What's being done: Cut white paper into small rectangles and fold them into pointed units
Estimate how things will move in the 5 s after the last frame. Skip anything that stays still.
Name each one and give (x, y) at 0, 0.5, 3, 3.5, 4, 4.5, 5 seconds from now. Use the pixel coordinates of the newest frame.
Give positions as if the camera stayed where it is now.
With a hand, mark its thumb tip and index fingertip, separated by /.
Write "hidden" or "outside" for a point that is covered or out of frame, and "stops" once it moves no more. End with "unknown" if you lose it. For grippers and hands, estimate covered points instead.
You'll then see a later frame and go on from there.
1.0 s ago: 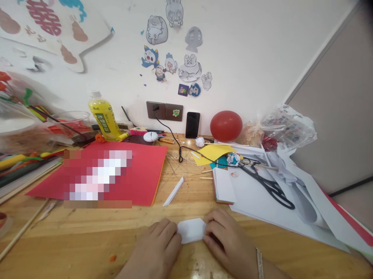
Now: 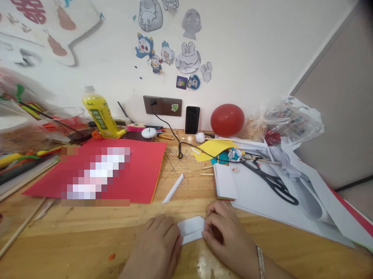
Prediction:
white folded paper unit: (191, 229) (192, 230) (190, 230) (199, 244) (193, 223) (192, 228) (192, 224)
right hand: (209, 231)/(208, 234) (209, 228)/(212, 236) (212, 234)/(209, 239) (210, 248)/(193, 245) (209, 227)/(205, 226) (208, 226)/(206, 232) (208, 224)/(206, 233)

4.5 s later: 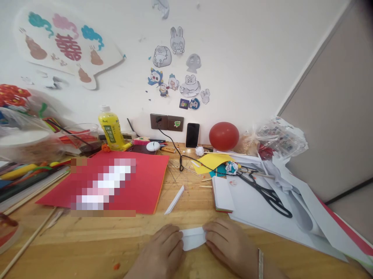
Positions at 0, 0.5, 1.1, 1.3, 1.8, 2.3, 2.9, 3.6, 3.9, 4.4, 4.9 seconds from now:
left hand: (183, 245)/(187, 250) (182, 241)/(184, 255) (176, 234)/(180, 246) (174, 235)/(180, 246) (176, 235)/(184, 237) (193, 268)/(198, 237) outside/(183, 245) (176, 251)/(181, 245) (183, 253)/(188, 253) (178, 234)/(180, 242) (180, 240)/(185, 242)
right hand: (208, 236)/(206, 243) (208, 235)/(206, 243) (209, 230)/(210, 239) (208, 231)/(210, 238) (208, 230)/(210, 233) (207, 231)/(209, 233) (208, 232)/(211, 234) (206, 234)/(197, 234) (203, 239)/(202, 247) (203, 231)/(206, 238) (197, 231)/(205, 239)

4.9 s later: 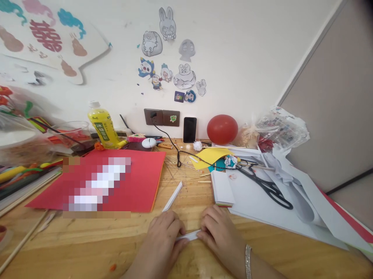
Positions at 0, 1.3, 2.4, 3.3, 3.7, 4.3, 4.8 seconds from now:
white folded paper unit: (191, 236) (197, 255) (197, 257) (197, 251) (196, 256) (197, 261) (194, 257)
left hand: (179, 237)/(184, 239) (197, 250)/(191, 275) (197, 256)/(203, 278) (195, 253)/(195, 278) (194, 257)/outside (194, 263)/outside (191, 258)/(180, 276)
right hand: (196, 227)/(204, 235) (198, 255)/(200, 252) (195, 255)/(203, 260) (197, 252)/(197, 252) (198, 253)/(205, 266) (201, 254)/(208, 268) (199, 261)/(201, 263)

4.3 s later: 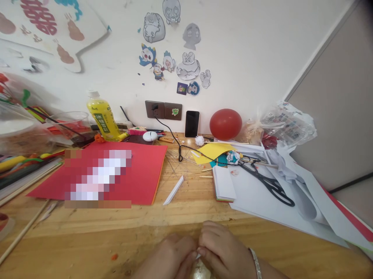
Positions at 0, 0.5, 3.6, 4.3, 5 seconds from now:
white folded paper unit: (198, 254) (194, 250) (195, 245) (196, 237) (166, 188)
left hand: (194, 256)/(190, 272) (191, 250)/(180, 267) (183, 251)/(181, 262) (179, 238)/(166, 257) (155, 203)/(157, 202)
right hand: (202, 248)/(209, 261) (200, 255)/(201, 255) (210, 252)/(214, 266) (212, 240)/(216, 258) (219, 211)/(225, 229)

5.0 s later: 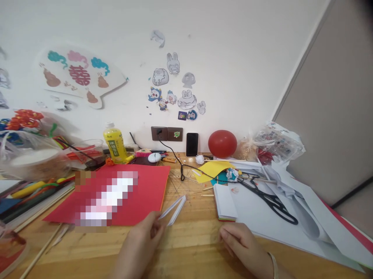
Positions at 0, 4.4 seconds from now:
right hand: (221, 229)/(229, 251) (207, 262)/(208, 263)

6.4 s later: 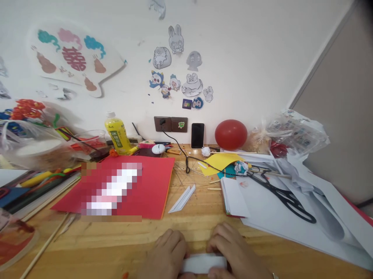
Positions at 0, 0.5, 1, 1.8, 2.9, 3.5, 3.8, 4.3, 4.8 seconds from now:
white paper rectangle: (203, 263) (200, 243) (205, 243) (205, 247) (203, 253) stops
left hand: (188, 268)/(185, 262) (185, 251)/(185, 253) (194, 240)/(186, 261) (187, 243)/(177, 266) (185, 248)/(179, 270) (184, 246)/(178, 269) (183, 248)/(181, 267) (182, 249)/(181, 267) (175, 261)/(180, 270)
right hand: (207, 269)/(211, 258) (213, 253)/(212, 245) (218, 241)/(216, 233) (217, 245)/(215, 229) (220, 242)/(215, 245) (219, 241)/(213, 235) (221, 244)/(212, 237) (221, 244)/(212, 234) (219, 246)/(212, 251)

